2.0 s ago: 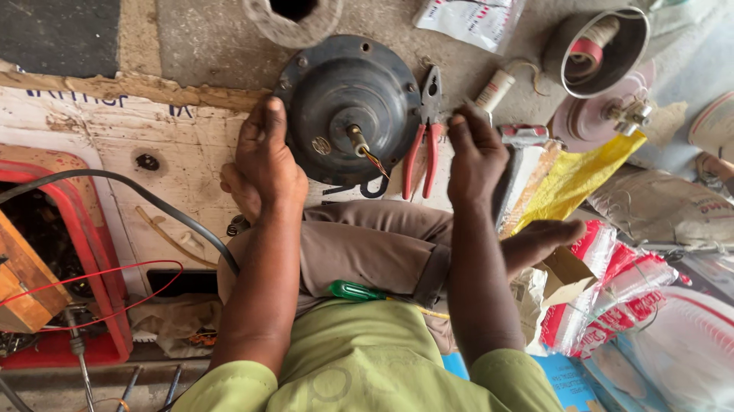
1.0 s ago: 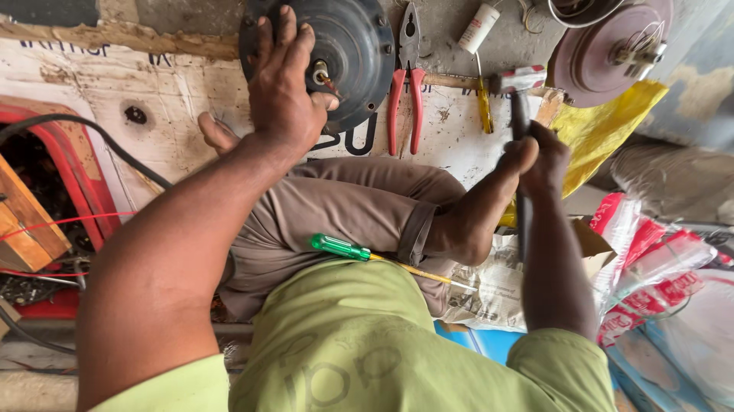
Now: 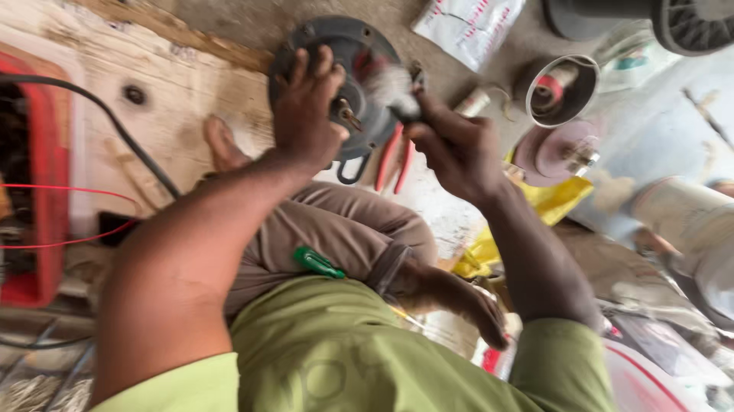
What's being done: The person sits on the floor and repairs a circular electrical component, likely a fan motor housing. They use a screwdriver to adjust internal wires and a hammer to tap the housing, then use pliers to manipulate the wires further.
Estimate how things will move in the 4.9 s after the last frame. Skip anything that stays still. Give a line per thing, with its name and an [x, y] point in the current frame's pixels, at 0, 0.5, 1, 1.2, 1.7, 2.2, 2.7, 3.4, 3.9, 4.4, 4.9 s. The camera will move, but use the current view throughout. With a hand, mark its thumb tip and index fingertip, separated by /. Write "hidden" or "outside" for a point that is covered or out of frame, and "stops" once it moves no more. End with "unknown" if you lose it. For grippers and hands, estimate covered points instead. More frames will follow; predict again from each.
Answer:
round black fan motor housing: [336, 88] [341, 86] [341, 82] [337, 85] [345, 90] [353, 94] [350, 93] [372, 118] [393, 128] stops
hammer with red and steel head: [419, 114] [523, 141] [464, 167] [462, 170] [457, 167] [468, 180] [460, 134] [438, 146] stops
left hand: [348, 120]/[347, 54] [348, 119]/[347, 58] [357, 131]/[344, 17] [370, 115]/[316, 18] [370, 138]/[326, 32] [373, 141]/[328, 41] [361, 107]/[319, 12] [344, 116]/[337, 93] [369, 141]/[353, 114] stops
right hand: [413, 136]/[413, 113] [427, 147]/[417, 144] [447, 154]/[458, 134] [443, 169]/[461, 156] [444, 160]/[450, 150] [424, 173]/[425, 159] [440, 115]/[469, 90] [398, 176]/[415, 153] [413, 182]/[413, 191] [417, 196]/[396, 203] [400, 190]/[409, 200]

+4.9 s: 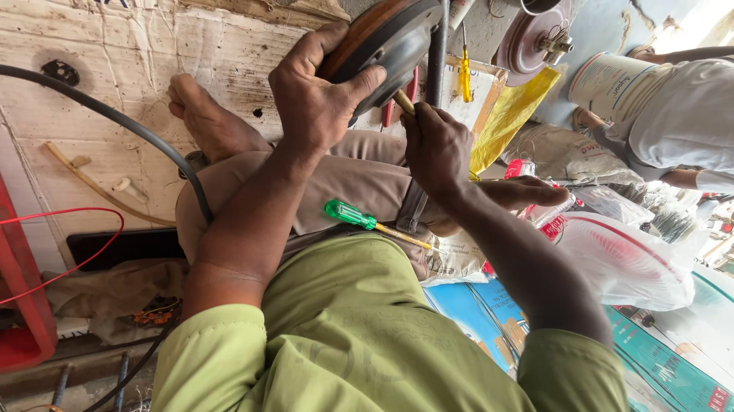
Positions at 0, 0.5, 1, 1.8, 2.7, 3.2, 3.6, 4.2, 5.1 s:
round black fan motor housing: [381, 53] [364, 49] [322, 46] [214, 30] [332, 43] [332, 43] [332, 43] [314, 38] [308, 34]
small dark screw: hidden hidden hidden hidden hidden [366, 168] [382, 171] [368, 62] [364, 54]
left hand: [378, 67]/[349, 33] [359, 60]/[336, 26] [298, 35]/[282, 2] [168, 3]/outside [323, 107]/[321, 90] [373, 162]/[374, 151] [385, 174]/[389, 154] [253, 55]/[246, 55] [239, 35]/[228, 21]
right hand: [405, 116]/[415, 124] [414, 96]/[402, 117] [434, 116]/[428, 105] [482, 115]/[482, 113] [540, 161]/[544, 156] [392, 181]/[391, 168] [397, 181]/[396, 168] [385, 70]/[381, 58] [374, 54]/[383, 41]

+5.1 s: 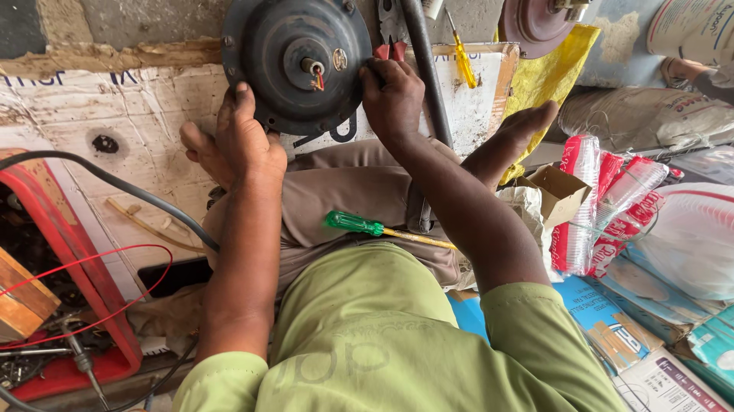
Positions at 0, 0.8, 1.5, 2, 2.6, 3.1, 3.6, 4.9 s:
round black fan motor housing: [298, 62] [293, 66] [291, 64] [293, 64] [297, 61] [295, 61] [241, 70] [304, 60]
small dark screw: [367, 65] [365, 69] [365, 68] [364, 63] hidden hidden outside outside
left hand: [237, 78]/[234, 69] [233, 90]/[232, 82] [233, 86]/[231, 78] [233, 86]/[233, 77] [233, 83]/[240, 91] [254, 105]/[256, 99] [246, 150]/[225, 122] [280, 83]/[224, 59]
right hand: [362, 63]/[369, 49] [359, 66]/[365, 59] [357, 62]/[364, 57] [357, 61]/[363, 56] [358, 54]/[362, 54] [555, 34]/[550, 26] [505, 111]/[504, 110] [471, 63]/[469, 39]

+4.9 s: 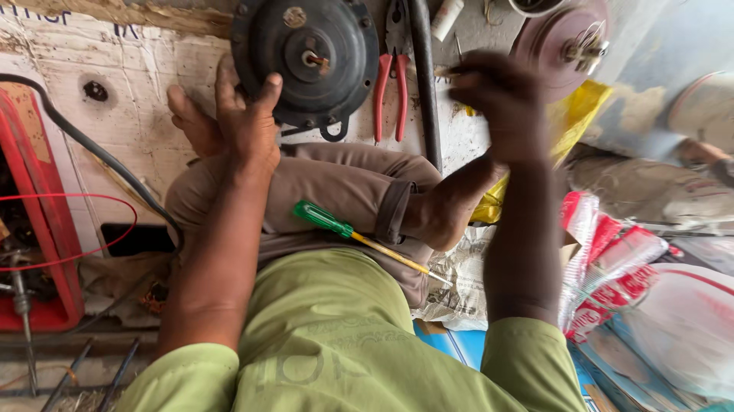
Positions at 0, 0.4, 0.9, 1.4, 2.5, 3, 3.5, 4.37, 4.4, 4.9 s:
round black fan motor housing: [305, 56] [320, 56] stops
small dark screw: [443, 72] [385, 82] [380, 80] [377, 81] [378, 82] [379, 78] [379, 83] hidden hidden hidden
left hand: [277, 73]/[230, 41] [267, 60]/[249, 46] [260, 54]/[251, 41] [261, 63]/[251, 48] [263, 64]/[254, 54] [262, 65]/[254, 54] [262, 65]/[255, 49] [260, 61]/[251, 46] [259, 61]/[251, 45] [255, 70]/[248, 55]
right hand: [464, 91]/[466, 67] [388, 83]/[386, 70] [380, 76]/[376, 64] [378, 81]/[375, 69] [380, 78]/[378, 65] [378, 79]/[378, 67] [373, 74]/[376, 78] [398, 60]/[395, 73] [392, 64]/[393, 76] [367, 70]/[383, 78]

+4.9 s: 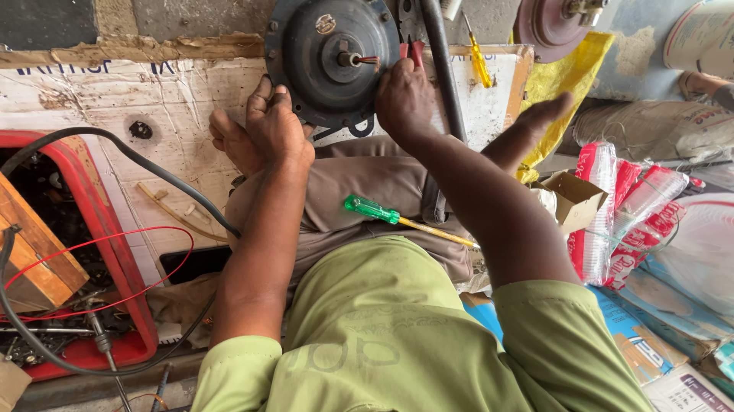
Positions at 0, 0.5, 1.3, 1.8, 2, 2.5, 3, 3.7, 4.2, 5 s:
round black fan motor housing: [331, 59] [300, 60] [233, 81] [262, 73] [295, 66] [321, 66] [348, 53] [356, 53] [352, 53] [331, 56]
left hand: [278, 82]/[267, 68] [270, 116]/[250, 105] [242, 157]/[222, 120] [271, 145]/[202, 87] [301, 102]/[236, 6] [339, 70]/[246, 66] [305, 75]/[292, 65] [315, 78]/[300, 71] [310, 81]/[298, 68] [292, 83]/[283, 70]
right hand: [382, 62]/[397, 66] [616, 75]/[615, 77] [476, 129]/[494, 129] [490, 116]/[494, 105] [509, 121]/[511, 116] [644, 97]/[648, 83] [416, 57]/[418, 45] [416, 52]/[412, 39] [407, 47]/[413, 45] [405, 34]/[416, 41]

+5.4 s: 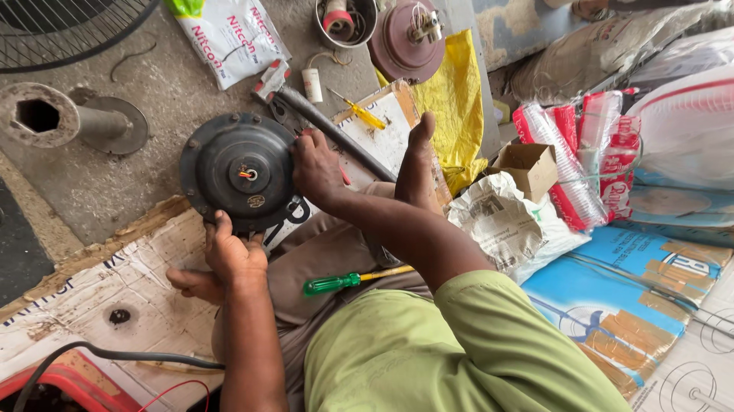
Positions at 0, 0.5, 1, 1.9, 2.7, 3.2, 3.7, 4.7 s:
round black fan motor housing: [242, 172] [242, 173] [242, 173] [252, 160] [235, 176] stops
green-handled screwdriver: [360, 278] [360, 278] [360, 278] [397, 221] [386, 63] [386, 80] [410, 75] [376, 84]
left hand: [218, 212]/[208, 205] [220, 213]/[209, 202] [218, 211]/[206, 202] [253, 185]/[215, 182] [262, 176]/[248, 160] [265, 171]/[251, 161] [268, 170]/[255, 159] [264, 164]/[252, 155]
right hand: [280, 135]/[291, 130] [284, 136]/[297, 129] [284, 134]/[294, 129] [398, 204]/[369, 177] [418, 40]/[424, 16] [409, 61]/[455, 33] [436, 56]/[475, 25] [432, 47]/[471, 6]

